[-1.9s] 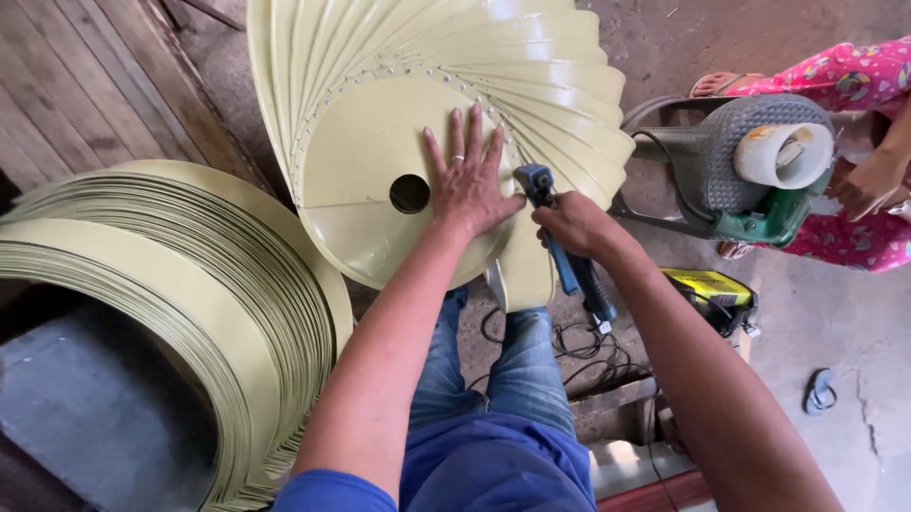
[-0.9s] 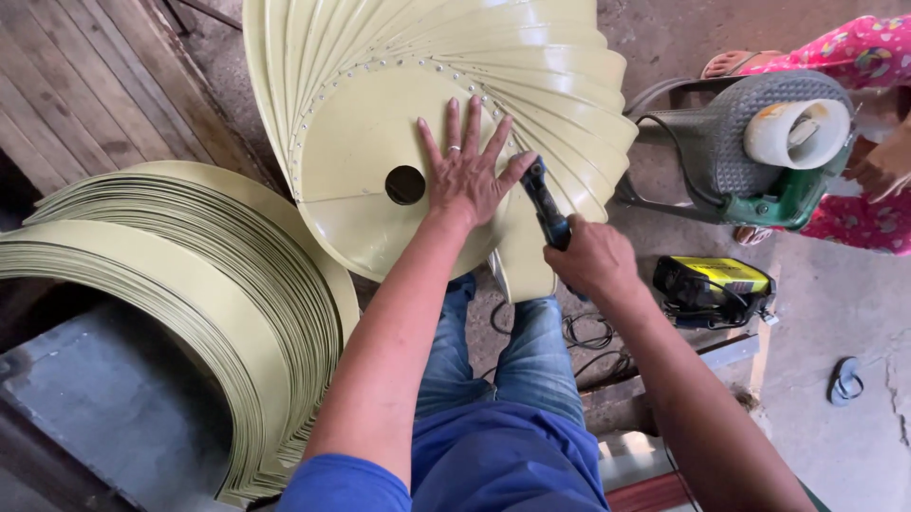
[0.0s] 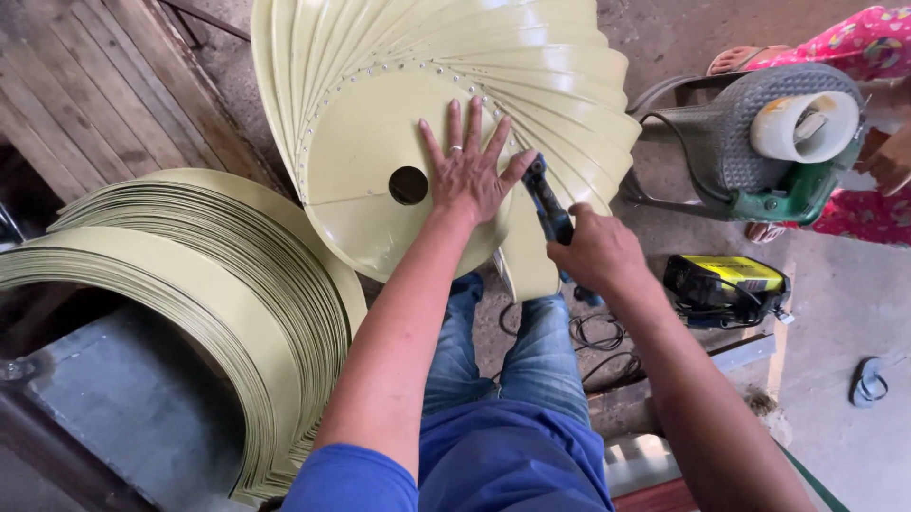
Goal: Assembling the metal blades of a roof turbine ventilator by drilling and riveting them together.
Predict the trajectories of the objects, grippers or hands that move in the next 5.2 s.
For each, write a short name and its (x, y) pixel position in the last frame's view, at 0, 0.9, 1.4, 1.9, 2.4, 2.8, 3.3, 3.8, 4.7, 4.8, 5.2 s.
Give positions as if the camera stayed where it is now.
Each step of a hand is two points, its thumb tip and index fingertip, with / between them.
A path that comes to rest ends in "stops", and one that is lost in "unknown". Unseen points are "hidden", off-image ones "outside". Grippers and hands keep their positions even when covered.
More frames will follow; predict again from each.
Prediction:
pale green turbine ventilator assembly: (430, 131) (429, 133) (428, 134) (431, 133) (425, 140) (415, 131) (418, 136) (416, 135) (411, 135) (406, 132) (398, 137)
blue hand rivet gun: (555, 220) (560, 221) (673, 264) (723, 248) (822, 219) hidden hidden hidden hidden hidden hidden
left hand: (533, 158)/(505, 113) (532, 153)/(498, 108) (516, 178)/(506, 122) (537, 240)/(535, 231) (337, 253)/(328, 259) (300, 176)/(251, 196) (284, 150)/(296, 194) (286, 181)/(312, 215) (282, 200)/(304, 217) (283, 205)/(295, 219) (216, 306)/(202, 320)
right hand: (550, 248)/(577, 221) (552, 250)/(575, 248) (679, 295)/(672, 280) (723, 277)/(722, 258) (804, 237)/(804, 229) (629, 187)/(656, 156) (547, 140)/(580, 118) (527, 92)/(562, 75) (467, 215)/(483, 153) (443, 245)/(451, 187) (409, 273)/(395, 224)

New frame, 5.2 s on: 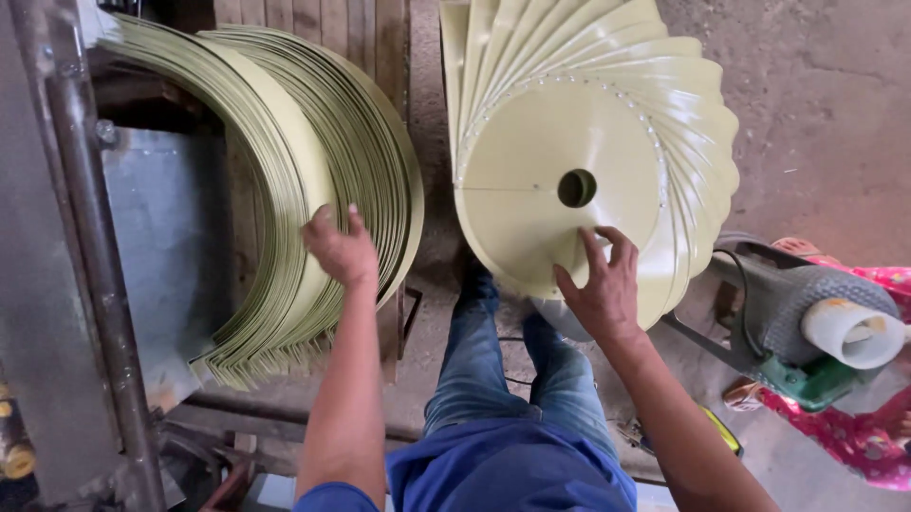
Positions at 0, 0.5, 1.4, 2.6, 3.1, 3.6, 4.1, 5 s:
pale green turbine ventilator assembly: (584, 154) (595, 152) (602, 184) (602, 184) (602, 184) (602, 184) (602, 184) (566, 172)
curved pale green metal blade: hidden hidden hidden hidden (322, 173) (485, 276) (762, 481) (644, 328)
left hand: (352, 203)/(329, 208) (397, 264)/(393, 266) (362, 393)/(359, 395) (326, 307)/(283, 286) (342, 294)/(324, 279) (399, 452)/(382, 456) (491, 410)/(493, 406) (568, 265)/(563, 260)
right hand: (558, 273)/(583, 226) (553, 276)/(579, 236) (529, 443)/(543, 424) (573, 437)/(587, 426) (547, 428)/(565, 413) (526, 479)/(497, 398) (903, 485)/(879, 445) (665, 340)/(640, 331)

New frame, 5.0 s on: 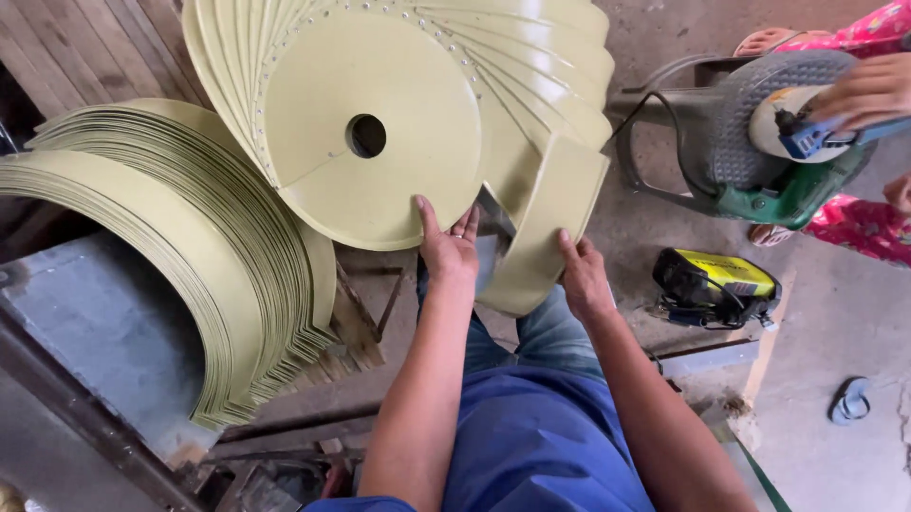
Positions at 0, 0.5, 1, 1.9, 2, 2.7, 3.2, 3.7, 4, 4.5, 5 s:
curved pale green metal blade: (548, 228) (498, 226) (503, 231) (508, 224) (508, 225) (508, 225) (496, 232) (507, 216) (500, 216) (502, 209) (495, 197)
left hand: (417, 201)/(434, 194) (415, 196)/(451, 206) (421, 201)/(437, 208) (419, 204)/(422, 217) (418, 205)/(422, 213) (420, 206)/(422, 217) (420, 207)/(441, 213) (408, 203)/(432, 199) stops
right hand: (567, 232)/(553, 231) (501, 242)/(507, 249) (547, 192)/(588, 151) (551, 187)/(568, 157) (551, 189)/(566, 161) (551, 186)/(565, 162) (495, 269)/(495, 264) (513, 229)/(543, 201) (503, 227)/(538, 182) (501, 217)/(527, 168) (491, 187)/(509, 136)

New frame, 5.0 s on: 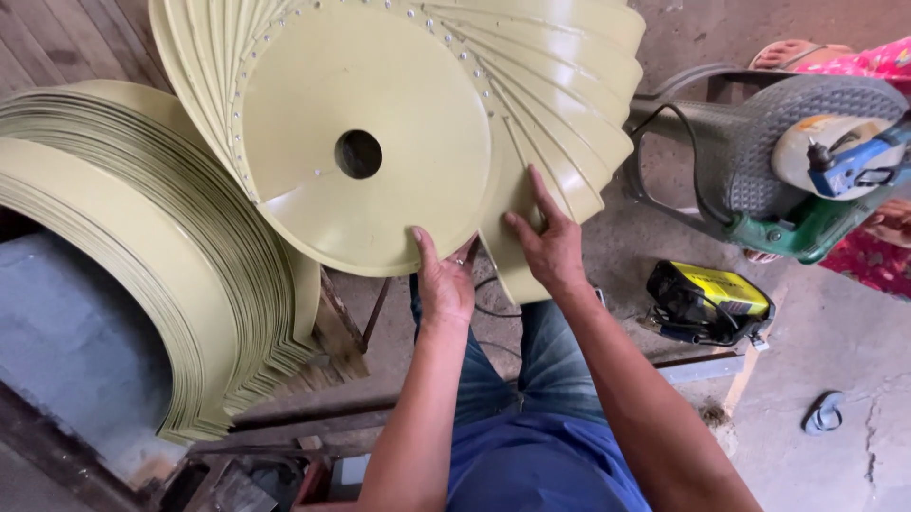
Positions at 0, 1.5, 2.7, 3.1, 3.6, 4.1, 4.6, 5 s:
curved pale green metal blade: (512, 228) (505, 194) (504, 182) (504, 183) (503, 188) stops
left hand: (411, 235)/(434, 213) (409, 225)/(438, 209) (403, 220)/(445, 203) (404, 222)/(443, 205) (400, 220)/(443, 203) (399, 224)/(442, 203) stops
right hand: (509, 216)/(533, 161) (500, 192)/(524, 154) (502, 185)/(526, 141) (503, 194)/(527, 149) (500, 197)/(524, 153) (501, 196)/(524, 151) (498, 201)/(523, 156) (498, 203)/(522, 158)

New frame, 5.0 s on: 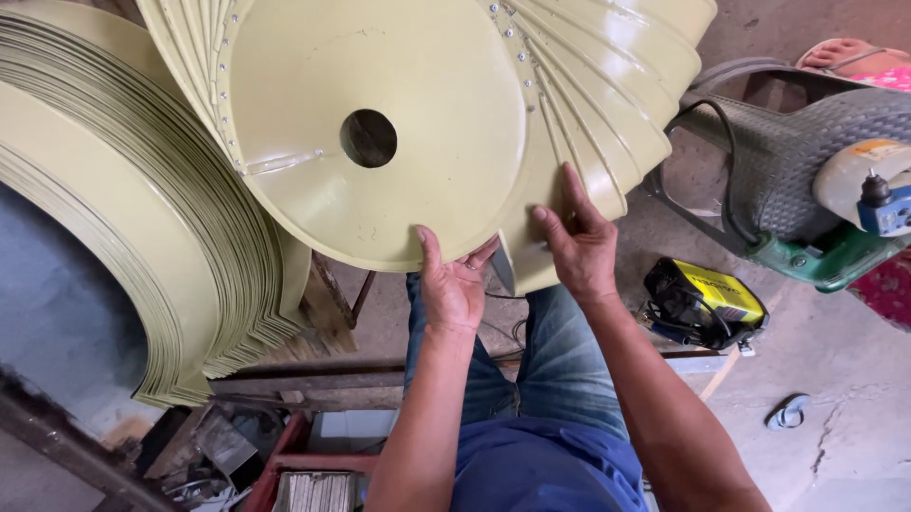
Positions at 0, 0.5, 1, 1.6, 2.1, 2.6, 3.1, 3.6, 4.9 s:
pale green turbine ventilator assembly: (401, 100) (404, 95) (398, 97) (399, 96) (400, 89) (398, 87) (393, 86) (404, 86) (456, 50)
left hand: (414, 232)/(450, 205) (416, 233)/(445, 206) (410, 233)/(455, 206) (410, 231)/(457, 209) (414, 228)/(463, 208) (416, 226)/(467, 208) (411, 226)/(463, 203) (415, 227)/(466, 202) (539, 179)/(516, 12)
right hand: (533, 215)/(568, 166) (534, 220)/(570, 175) (512, 221)/(563, 148) (515, 218)/(565, 147) (514, 221)/(565, 150) (514, 216)/(564, 142) (513, 215)/(565, 136) (517, 217)/(569, 138) (625, 268)/(643, 247)

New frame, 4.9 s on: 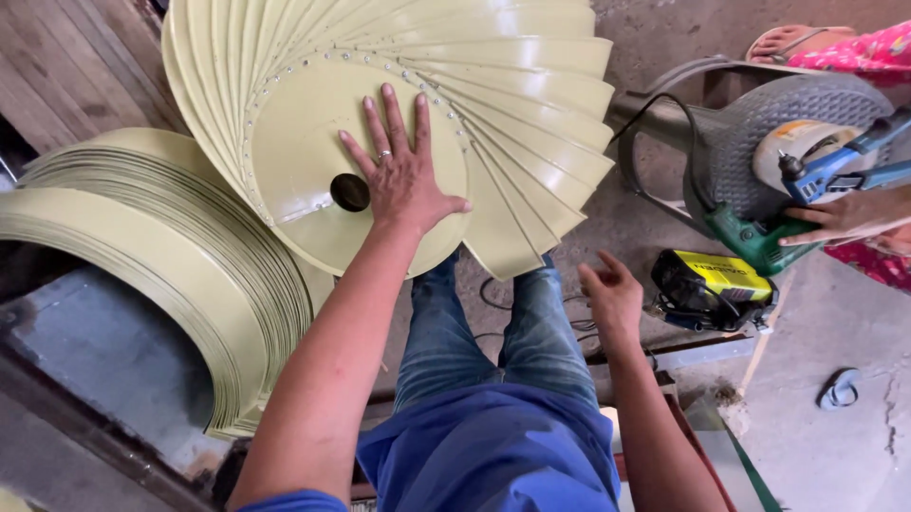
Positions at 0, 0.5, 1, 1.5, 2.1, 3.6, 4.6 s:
pale green turbine ventilator assembly: (377, 128) (367, 131) (369, 131) (357, 136) (342, 142) (341, 148) (333, 141)
green electric drill: (762, 242) (749, 248) (792, 351) (552, 273) (442, 217) (416, 205) (373, 199)
left hand: (467, 210)/(415, 94) (455, 213)/(398, 97) (455, 213)/(403, 97) (453, 215)/(404, 103) (444, 214)/(401, 105) (427, 209)/(402, 110) (417, 194)/(398, 107)
right hand: (577, 274)/(593, 254) (762, 258)/(733, 252) (840, 361)/(841, 332) (578, 317)/(621, 248) (492, 272)/(519, 201) (468, 257)/(497, 188) (436, 256)/(458, 183)

